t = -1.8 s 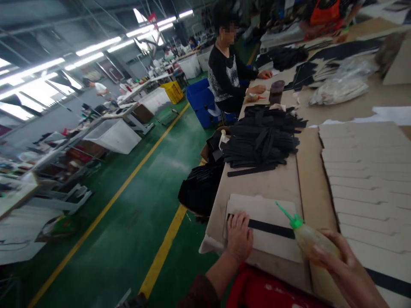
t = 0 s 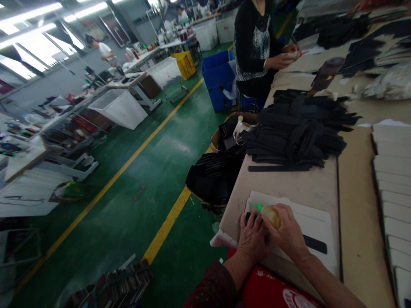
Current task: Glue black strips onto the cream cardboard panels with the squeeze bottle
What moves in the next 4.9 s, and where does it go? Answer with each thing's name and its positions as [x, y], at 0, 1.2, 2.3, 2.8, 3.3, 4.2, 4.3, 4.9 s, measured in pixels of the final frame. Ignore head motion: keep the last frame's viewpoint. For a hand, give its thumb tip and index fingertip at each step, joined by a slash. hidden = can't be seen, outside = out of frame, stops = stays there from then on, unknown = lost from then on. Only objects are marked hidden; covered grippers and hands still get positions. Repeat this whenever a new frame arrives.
glue squeeze bottle with green nozzle: [270, 215] [266, 212] [271, 211] [285, 215] [298, 221] [370, 250] [368, 250] [339, 243]
right hand: [266, 216]/[270, 208] [265, 211]/[263, 210] [269, 211]/[268, 209] [283, 214]/[283, 213] [296, 219]/[295, 218] [360, 245]/[363, 245] [358, 245]/[360, 245] [332, 239]/[336, 238]

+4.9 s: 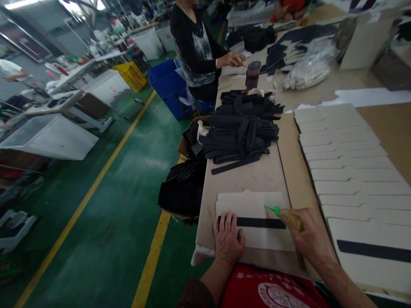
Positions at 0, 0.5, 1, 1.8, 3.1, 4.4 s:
glue squeeze bottle with green nozzle: [290, 219] [283, 217] [254, 213] [238, 202] [252, 202] [270, 203]
right hand: [284, 218]/[288, 215] [279, 217]/[283, 215] [250, 212]/[252, 211] [236, 202]/[237, 200] [247, 201]/[249, 199] [263, 201]/[267, 200]

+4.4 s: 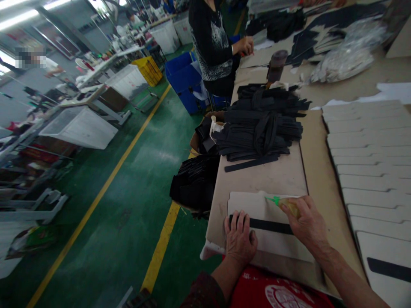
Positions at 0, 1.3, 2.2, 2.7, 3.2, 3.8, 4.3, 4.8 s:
glue squeeze bottle with green nozzle: [288, 207] [331, 216] [311, 213] [294, 209] [377, 244] outside outside outside
left hand: [253, 232]/[249, 216] [251, 232]/[247, 215] [251, 231]/[247, 215] [251, 231]/[247, 215] [245, 226]/[244, 212] [259, 227]/[252, 214] outside outside
right hand: [281, 205]/[285, 203] [322, 214]/[329, 212] [305, 211]/[309, 208] [289, 207]/[291, 205] unknown

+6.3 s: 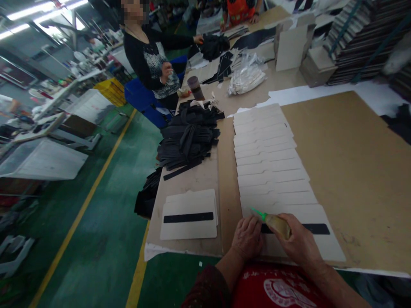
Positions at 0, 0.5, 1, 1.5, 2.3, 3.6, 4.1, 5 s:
glue squeeze bottle with green nozzle: [276, 224] [270, 226] [268, 226] [279, 226] [281, 227] hidden [318, 230] [317, 230]
left hand: [262, 236]/[262, 222] [262, 237]/[263, 222] [262, 237]/[263, 224] [261, 237]/[262, 222] [259, 237]/[262, 222] [256, 234]/[260, 222] stops
right hand: [274, 225]/[277, 219] [272, 227]/[270, 224] [274, 230]/[267, 223] [282, 230]/[275, 223] [287, 232]/[280, 223] unknown

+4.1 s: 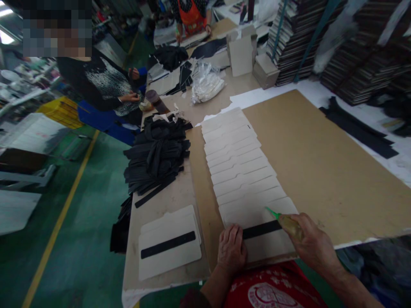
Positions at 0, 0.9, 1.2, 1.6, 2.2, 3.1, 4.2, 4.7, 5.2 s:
glue squeeze bottle with green nozzle: [289, 226] [288, 226] [304, 224] [312, 221] [299, 224] [287, 229] [300, 206] [279, 212] [276, 212]
right hand: [285, 226]/[284, 220] [291, 226]/[290, 221] [297, 225]/[298, 219] [309, 221]/[311, 217] [297, 224]/[298, 220] [281, 229]/[285, 224] [291, 207]/[296, 203] [277, 211]/[281, 208] [269, 213]/[272, 208]

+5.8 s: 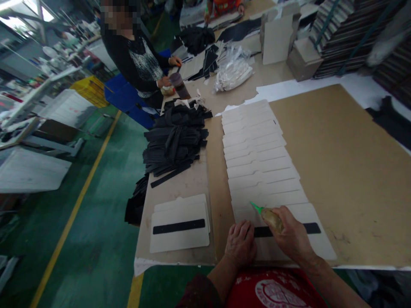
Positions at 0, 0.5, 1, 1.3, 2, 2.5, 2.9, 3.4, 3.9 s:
glue squeeze bottle with green nozzle: [271, 218] [269, 220] [262, 221] [257, 221] [262, 208] [255, 206] [260, 207] [259, 208] [266, 205]
left hand: [253, 242]/[254, 226] [254, 241]/[255, 227] [256, 243]/[256, 227] [256, 243]/[256, 227] [231, 213]/[236, 208] [232, 208]/[235, 199] stops
right hand: [270, 218]/[272, 215] [261, 220]/[265, 216] [257, 223]/[260, 218] [251, 222]/[255, 218] [257, 210]/[264, 205] [250, 206]/[252, 203] [256, 207]/[258, 203] [257, 206]/[260, 205] [264, 204]/[268, 203]

